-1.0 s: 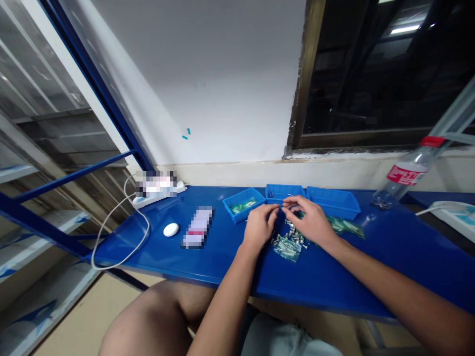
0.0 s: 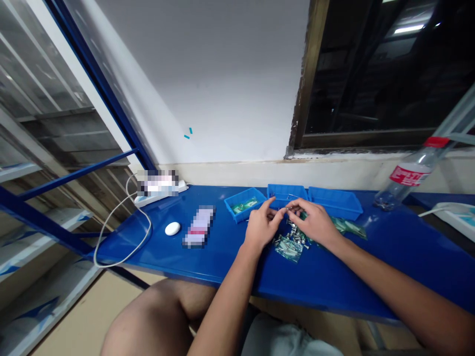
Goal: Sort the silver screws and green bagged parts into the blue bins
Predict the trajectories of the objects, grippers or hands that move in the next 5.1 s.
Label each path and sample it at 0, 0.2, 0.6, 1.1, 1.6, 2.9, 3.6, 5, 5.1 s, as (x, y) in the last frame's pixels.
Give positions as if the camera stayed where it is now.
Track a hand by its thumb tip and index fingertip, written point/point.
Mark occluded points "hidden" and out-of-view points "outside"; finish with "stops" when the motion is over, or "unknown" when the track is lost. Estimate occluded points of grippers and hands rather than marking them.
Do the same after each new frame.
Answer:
left hand: (285, 212)/(278, 198) (284, 214)/(277, 195) (282, 217)/(282, 202) (282, 213)/(282, 204) (285, 209)/(286, 207) (279, 215)/(275, 213) (288, 213)/(281, 199) (282, 215)/(278, 196) (281, 215)/(276, 195)

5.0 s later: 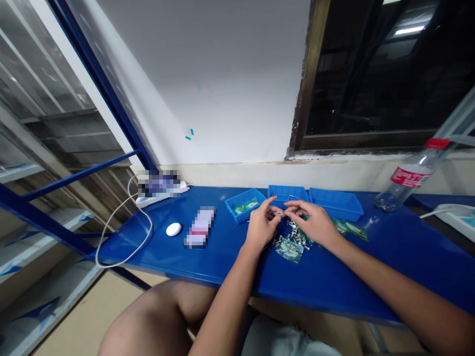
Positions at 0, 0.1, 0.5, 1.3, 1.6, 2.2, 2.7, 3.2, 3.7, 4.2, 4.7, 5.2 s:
long silver screw: (282, 212) (283, 213) (285, 209) (283, 214) (286, 213) (290, 206) (299, 193) hidden hidden hidden hidden hidden
left hand: (283, 216)/(279, 197) (282, 216)/(277, 196) (283, 210)/(278, 198) (282, 219)/(282, 202) (284, 216)/(282, 199) (284, 213)/(284, 208) (281, 223)/(285, 218) (278, 222)/(283, 218) (280, 223)/(285, 219) (279, 223)/(282, 221) (276, 222)/(280, 220) (280, 215)/(283, 209)
right hand: (288, 213)/(285, 206) (287, 214)/(283, 207) (291, 213)/(284, 207) (286, 216)/(285, 216) (290, 213)/(288, 217) (292, 207)/(290, 209) (301, 198)/(299, 206) (287, 220)/(282, 221) (288, 220)/(282, 220) (288, 220)/(280, 220) (284, 221)/(281, 223) (288, 214)/(285, 212)

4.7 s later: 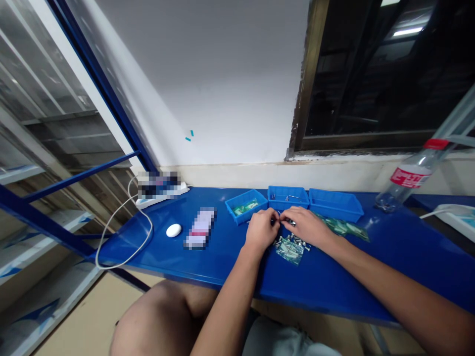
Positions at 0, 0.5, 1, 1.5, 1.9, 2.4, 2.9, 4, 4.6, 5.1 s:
left hand: (276, 223)/(280, 221) (280, 216)/(283, 210) (279, 214)/(284, 212) (286, 215)/(284, 206) (280, 217)/(280, 201) (286, 223)/(287, 204) (282, 210)/(278, 197) (280, 221)/(283, 217) (284, 221)/(285, 213) (282, 218)/(284, 209)
right hand: (284, 222)/(281, 223) (288, 215)/(285, 213) (287, 214)/(285, 215) (290, 216)/(287, 214) (286, 216)/(283, 214) (289, 217)/(291, 220) (285, 216)/(285, 222) (290, 220)/(285, 220) (289, 216)/(286, 216) (287, 215)/(285, 213)

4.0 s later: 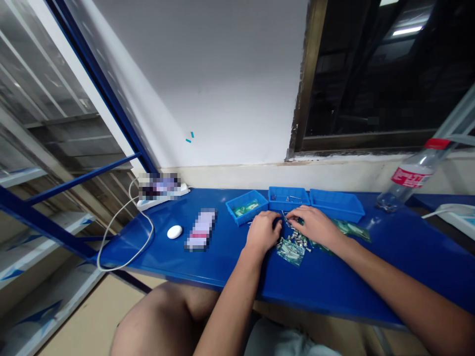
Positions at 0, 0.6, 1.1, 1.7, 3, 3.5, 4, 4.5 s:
long silver screw: (283, 215) (286, 215) (284, 213) (287, 209) (286, 212) (284, 214) (293, 198) (314, 202)
left hand: (280, 222)/(283, 218) (285, 222)/(286, 213) (283, 219)/(285, 210) (284, 219)/(288, 203) (286, 217)/(286, 215) (282, 220)/(286, 216) (282, 219)/(284, 215) (280, 224)/(282, 217)
right hand: (290, 220)/(285, 221) (290, 217)/(287, 216) (288, 216)/(285, 214) (292, 215)/(287, 212) (290, 216)/(286, 215) (288, 217)/(286, 215) (298, 210)/(293, 202) (316, 201)/(315, 203)

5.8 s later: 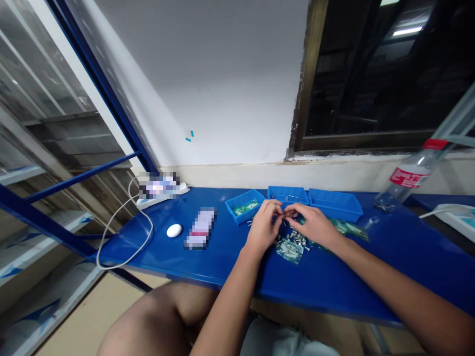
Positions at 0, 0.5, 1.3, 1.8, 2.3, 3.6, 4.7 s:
left hand: (282, 216)/(284, 215) (289, 218)/(287, 207) (281, 216)/(284, 200) (283, 213)/(280, 200) (283, 216)/(277, 195) (287, 214)/(283, 195) (277, 214)/(280, 212)
right hand: (289, 217)/(285, 213) (292, 215)/(288, 215) (291, 214)/(285, 210) (292, 215)/(286, 208) (290, 216)/(285, 216) (288, 217)/(287, 219) (287, 223)/(279, 224)

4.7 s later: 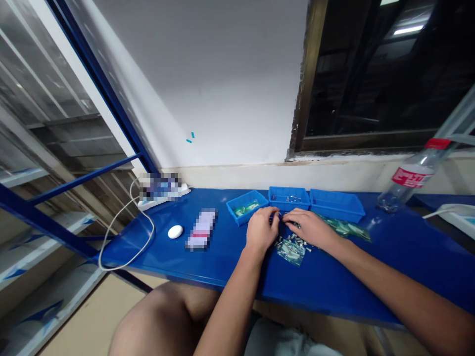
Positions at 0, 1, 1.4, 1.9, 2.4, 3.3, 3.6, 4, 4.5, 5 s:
long silver screw: (282, 218) (286, 208) (284, 209) (286, 212) (287, 213) (283, 212) (283, 214) (286, 212) (287, 213) (290, 207)
left hand: (278, 215)/(282, 212) (281, 216)/(287, 209) (280, 213)/(278, 196) (285, 217)/(283, 202) (287, 218)/(286, 204) (282, 216)/(278, 197) (283, 220)/(280, 197) (284, 216)/(278, 196) (285, 215)/(280, 197) (282, 212)/(281, 200)
right hand: (288, 224)/(280, 225) (290, 213)/(286, 211) (290, 214)/(287, 210) (290, 214)/(287, 211) (292, 223)/(287, 211) (287, 217)/(283, 214) (288, 216)/(285, 216) (291, 211)/(289, 216) (288, 216)/(288, 218) (295, 207)/(291, 210)

